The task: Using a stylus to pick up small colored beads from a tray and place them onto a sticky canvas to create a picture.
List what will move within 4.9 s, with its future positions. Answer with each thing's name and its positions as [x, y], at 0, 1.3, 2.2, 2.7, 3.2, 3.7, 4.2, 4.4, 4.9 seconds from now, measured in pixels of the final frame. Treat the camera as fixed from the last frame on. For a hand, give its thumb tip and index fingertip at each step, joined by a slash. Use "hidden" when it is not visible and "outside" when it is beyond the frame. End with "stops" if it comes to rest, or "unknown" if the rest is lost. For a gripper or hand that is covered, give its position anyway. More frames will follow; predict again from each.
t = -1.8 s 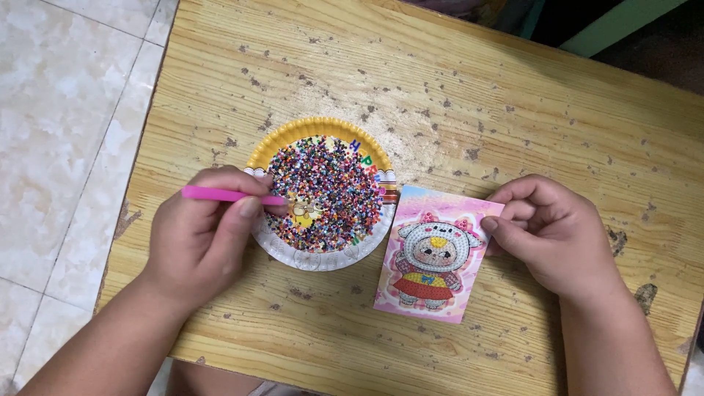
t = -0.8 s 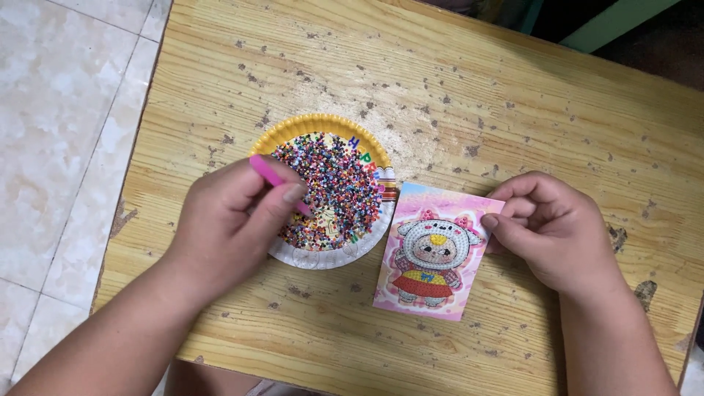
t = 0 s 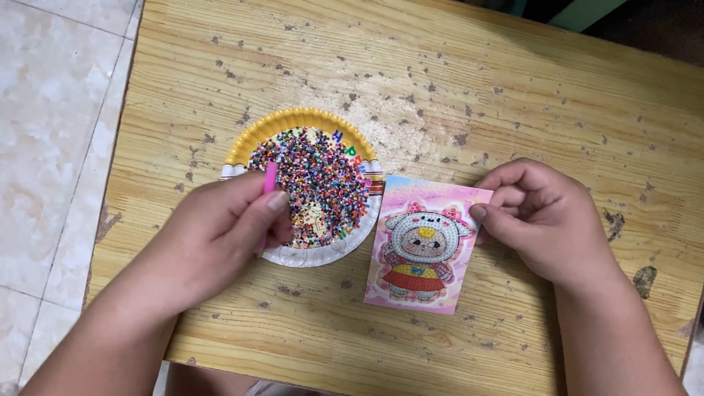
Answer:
pink stylus pen: [265, 207] [266, 198] [262, 188] [268, 196] [263, 196] [264, 200] [265, 203] [256, 196] [219, 173]
left hand: [284, 198]/[283, 235] [284, 202]/[263, 217] [278, 192]/[265, 207] [286, 200]/[276, 214] [275, 197]/[274, 204] [277, 201]/[276, 211] [280, 206]/[276, 215] [270, 201]/[273, 211] [236, 173]/[238, 178]

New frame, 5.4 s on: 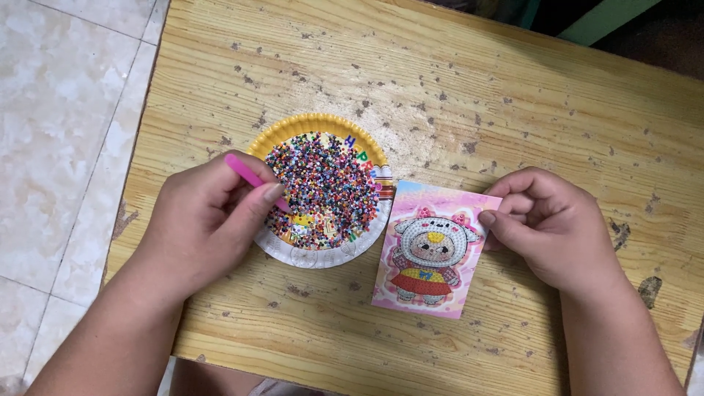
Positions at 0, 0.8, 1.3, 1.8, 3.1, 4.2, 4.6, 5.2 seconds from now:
pink stylus pen: [259, 184] [279, 200] [282, 205] [267, 190] [384, 261] [379, 256] [387, 262] [403, 265]
left hand: [277, 189]/[277, 199] [293, 207]/[290, 212] [297, 212]/[289, 221] [286, 195]/[285, 198] [391, 268]/[421, 259] [383, 262]/[405, 248] [392, 266]/[406, 258] [401, 273]/[422, 261]
right hand: [483, 218]/[489, 203] [485, 219]/[489, 203] [483, 219]/[487, 204] [479, 217]/[481, 202] [468, 211]/[475, 200] stops

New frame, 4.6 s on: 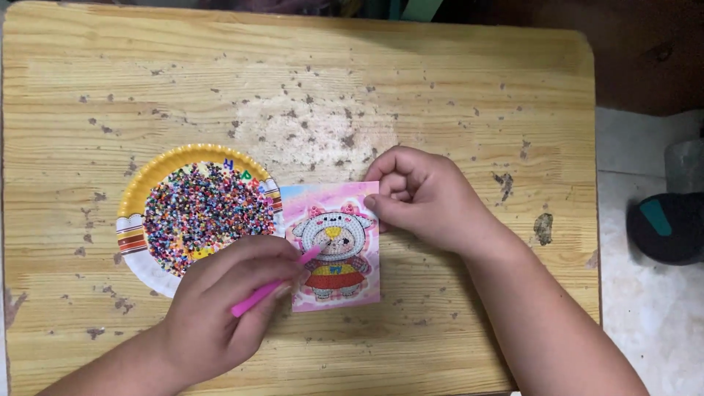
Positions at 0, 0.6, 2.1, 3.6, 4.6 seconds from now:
pink stylus pen: [276, 282] [297, 279] [302, 275] [150, 195] [103, 205]
left hand: [281, 284]/[297, 272] [295, 288]/[316, 269] [293, 283]/[319, 266] [165, 179]/[165, 211] [119, 173]/[122, 227]
right hand: [366, 204]/[368, 190] [366, 201]/[368, 191] [366, 203]/[368, 191] [381, 204]/[379, 188] [384, 202]/[383, 187]

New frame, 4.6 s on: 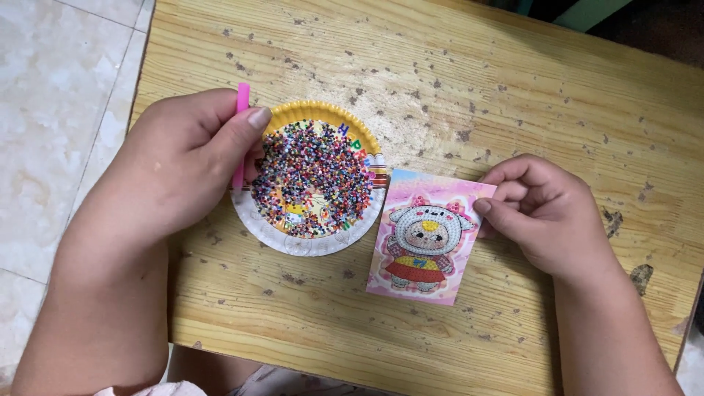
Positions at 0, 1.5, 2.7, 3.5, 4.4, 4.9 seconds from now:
pink stylus pen: [240, 137] [311, 158] [274, 128] [299, 142] [311, 132] [311, 132]
left hand: [261, 111]/[249, 163] [317, 161]/[313, 193] [296, 116]/[296, 156] [319, 144]/[320, 171] [322, 121]/[331, 125] [321, 120]/[330, 131]

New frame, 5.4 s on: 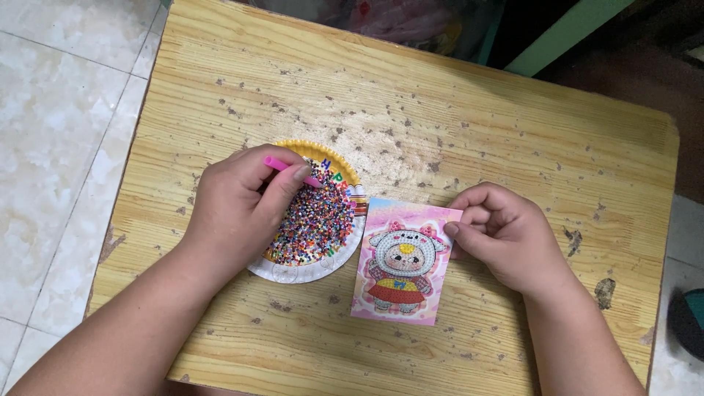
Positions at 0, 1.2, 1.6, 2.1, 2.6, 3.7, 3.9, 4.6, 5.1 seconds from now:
pink stylus pen: [293, 173] [295, 173] [298, 177] [298, 177] [290, 173] [292, 176] [279, 172] [263, 167] [302, 189]
left hand: [304, 164]/[310, 170] [305, 163]/[315, 168] [309, 167]/[316, 171] [311, 167]/[317, 173] [299, 164]/[308, 171] [298, 164]/[309, 175] [284, 162]/[291, 174] [253, 149]/[273, 160] [313, 197]/[313, 194]

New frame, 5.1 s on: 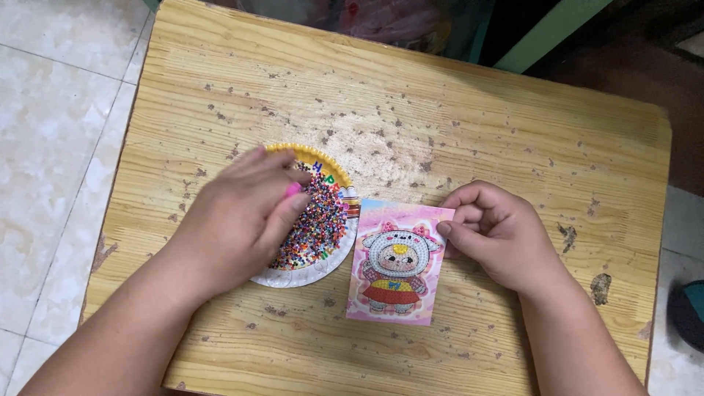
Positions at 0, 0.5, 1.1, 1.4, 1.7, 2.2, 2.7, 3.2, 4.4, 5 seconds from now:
pink stylus pen: [293, 192] [294, 201] [278, 180] [280, 181] [278, 181] [274, 179] [378, 291] [382, 287] [292, 201] [289, 223]
left hand: [303, 200]/[304, 197] [307, 210]/[312, 189] [285, 173]/[292, 184] [288, 177]/[294, 185] [287, 175]/[292, 186] [277, 171]/[287, 183] [376, 299]/[393, 288] [377, 292]/[396, 284] [302, 210]/[297, 221] [296, 231]/[262, 251]

